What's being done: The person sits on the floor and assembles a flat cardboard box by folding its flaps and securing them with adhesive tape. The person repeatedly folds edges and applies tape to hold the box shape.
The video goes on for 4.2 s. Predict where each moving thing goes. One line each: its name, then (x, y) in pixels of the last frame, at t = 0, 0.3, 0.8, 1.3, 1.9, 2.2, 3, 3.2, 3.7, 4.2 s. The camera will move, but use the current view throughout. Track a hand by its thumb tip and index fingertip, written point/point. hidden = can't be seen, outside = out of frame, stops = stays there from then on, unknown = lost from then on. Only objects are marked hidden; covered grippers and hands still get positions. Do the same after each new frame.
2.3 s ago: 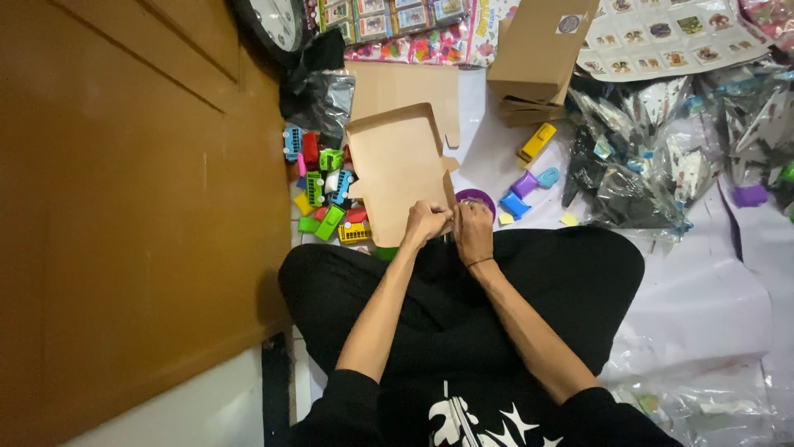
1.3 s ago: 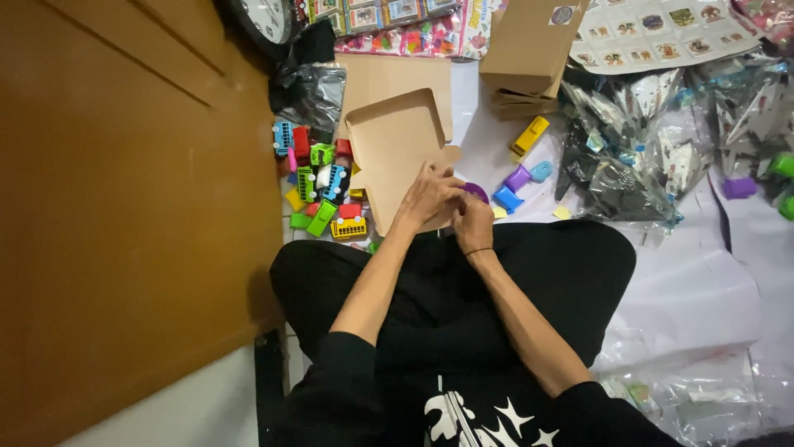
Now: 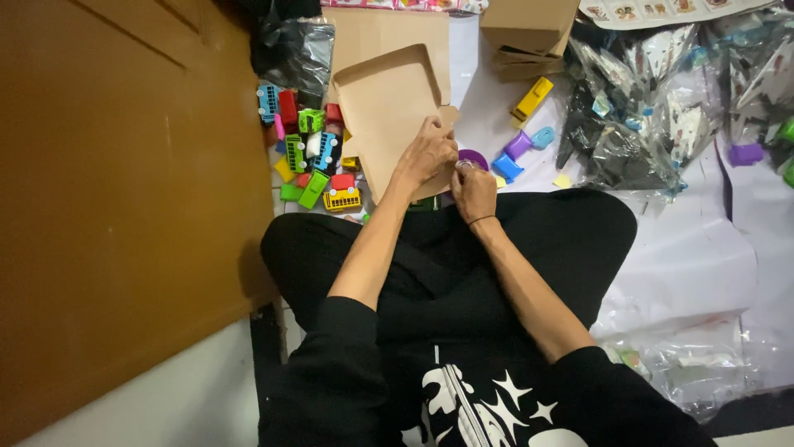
left hand: (452, 155)/(452, 162) (448, 149)/(453, 158) (435, 134)/(437, 111) (385, 190)/(375, 193) (379, 195)/(385, 204) (375, 194)/(380, 202) (372, 193)/(377, 202) (372, 192)/(378, 198) (370, 187)/(378, 199) (362, 182)/(368, 189)
right hand: (455, 172)/(454, 171) (456, 171)/(458, 179) (458, 170)/(462, 180) (458, 172)/(458, 179) (461, 164)/(461, 170) (461, 165)/(463, 175) (458, 169)/(460, 178) (460, 170)/(462, 178) (462, 173)/(464, 183) (496, 159)/(510, 159)

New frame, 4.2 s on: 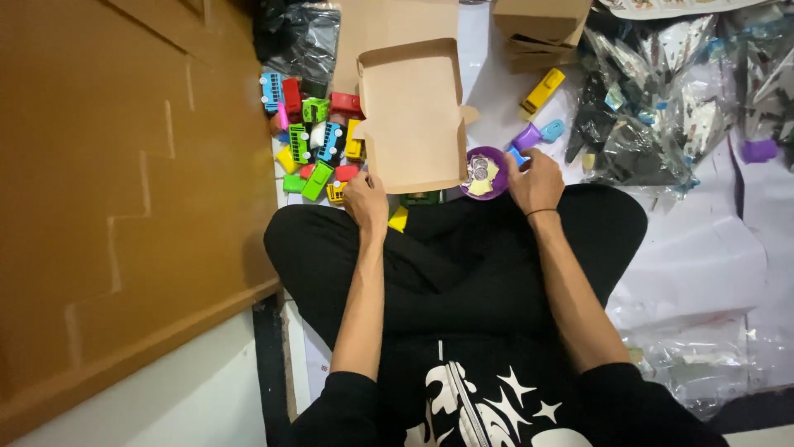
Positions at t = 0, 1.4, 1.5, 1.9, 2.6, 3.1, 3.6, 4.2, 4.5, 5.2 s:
brown cardboard box: (413, 117) (425, 101) (424, 100) (419, 112) (421, 111) (421, 111) (428, 125) (430, 130) (429, 129) (433, 116)
left hand: (369, 178)/(374, 185) (380, 159)/(385, 180) (381, 159)/(385, 181) (381, 176)/(386, 186) (371, 131)/(360, 130) (382, 120)/(379, 123) (400, 134)/(394, 131) (395, 133)/(390, 135) (391, 134)/(384, 129) (395, 118)/(384, 115)
right hand: (506, 156)/(520, 156) (412, 211)/(417, 184) (411, 213)/(415, 182) (426, 222)/(420, 199) (464, 111)/(476, 100) (472, 94)/(466, 120) (458, 119)/(472, 124) (459, 122)/(462, 123) (455, 120)/(459, 121) (463, 114)/(472, 120)

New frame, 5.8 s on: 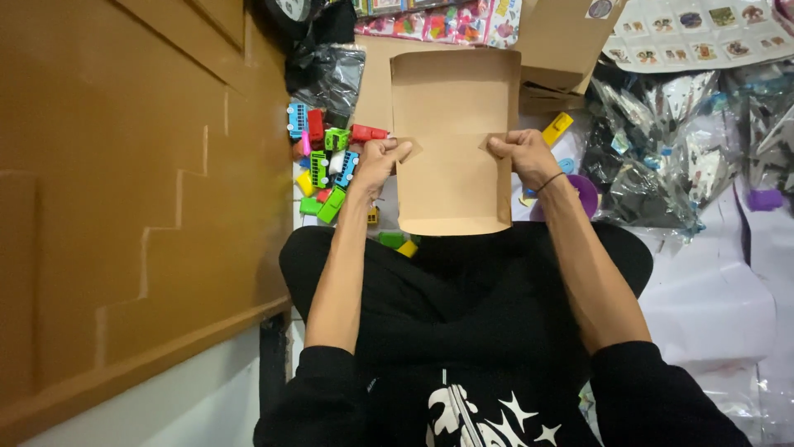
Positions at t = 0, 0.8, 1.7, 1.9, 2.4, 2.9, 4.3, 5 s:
brown cardboard box: (454, 143) (458, 144) (455, 151) (441, 153) (440, 164) (452, 164) (460, 167) (462, 168)
left hand: (416, 143)/(413, 144) (410, 145)/(408, 145) (401, 157)/(409, 155) (404, 155)/(407, 155) (412, 163)/(394, 168) (409, 176)/(409, 173) (412, 191)/(411, 186) (408, 191)/(411, 189)
right hand: (487, 141)/(490, 147) (493, 137)/(498, 150) (401, 183)/(401, 182) (412, 181)/(411, 181) (402, 191)/(407, 190) (414, 194)/(415, 190) (410, 185)/(415, 193) (414, 195)/(418, 197)

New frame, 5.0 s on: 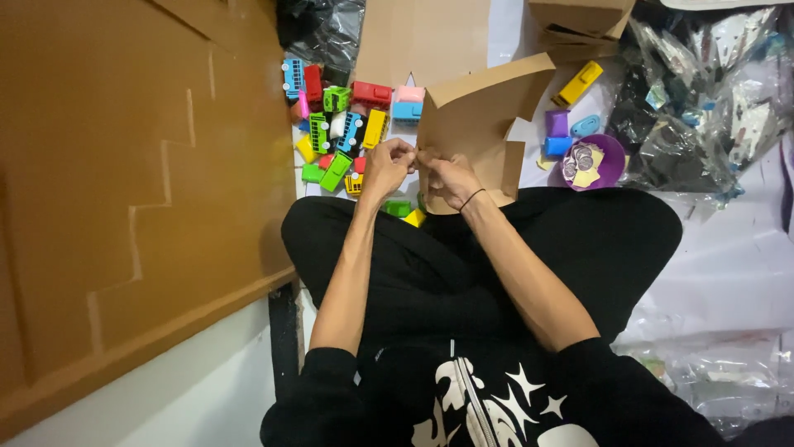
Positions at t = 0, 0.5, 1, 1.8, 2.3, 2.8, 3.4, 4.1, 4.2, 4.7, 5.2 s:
left hand: (414, 157)/(418, 154) (417, 158)/(418, 155) (417, 154)/(420, 153) (423, 157)/(417, 149) (424, 162)/(418, 154) (423, 151)/(420, 150) (428, 151)/(431, 153) (429, 150)/(433, 150) (430, 155)/(433, 155) (434, 151)/(425, 148) (427, 152)/(429, 143)
right hand: (421, 161)/(425, 162) (421, 158)/(429, 163) (422, 152)/(423, 157) (422, 153)/(436, 161) (421, 158)/(431, 165) (422, 149)/(435, 153) (431, 153)/(431, 154) (423, 148)/(433, 149) (430, 148)/(435, 154) (434, 144)/(439, 145) (428, 148)/(438, 154)

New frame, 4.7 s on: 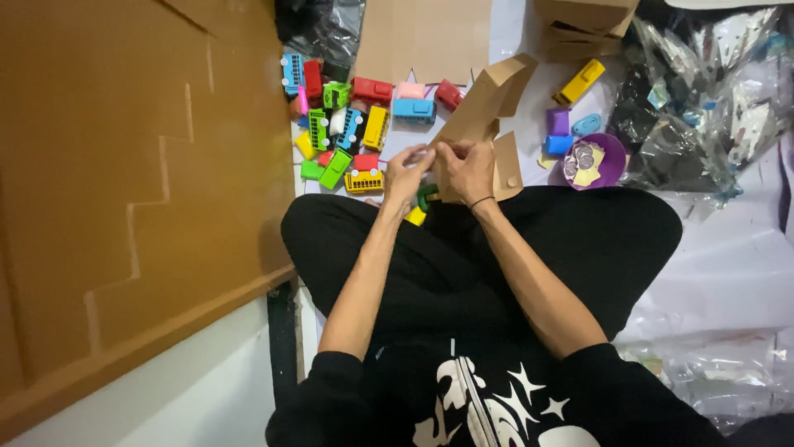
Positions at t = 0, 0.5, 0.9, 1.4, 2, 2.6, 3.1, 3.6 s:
brown cardboard box: (480, 129) (485, 133) (482, 127) (484, 129) (467, 120) (448, 113) (437, 116) (432, 111)
left hand: (438, 151)/(429, 148) (430, 152)/(432, 143) (431, 152)/(434, 134) (431, 153)/(431, 132) (424, 141)/(425, 122) (480, 126)/(472, 122) (477, 125)/(478, 121) (472, 121)/(477, 126)
right hand: (438, 144)/(443, 145) (432, 148)/(441, 155) (430, 148)/(442, 165) (430, 151)/(436, 168) (524, 132)/(525, 125) (494, 132)/(497, 132) (493, 130)/(491, 132) (488, 119)/(484, 131)

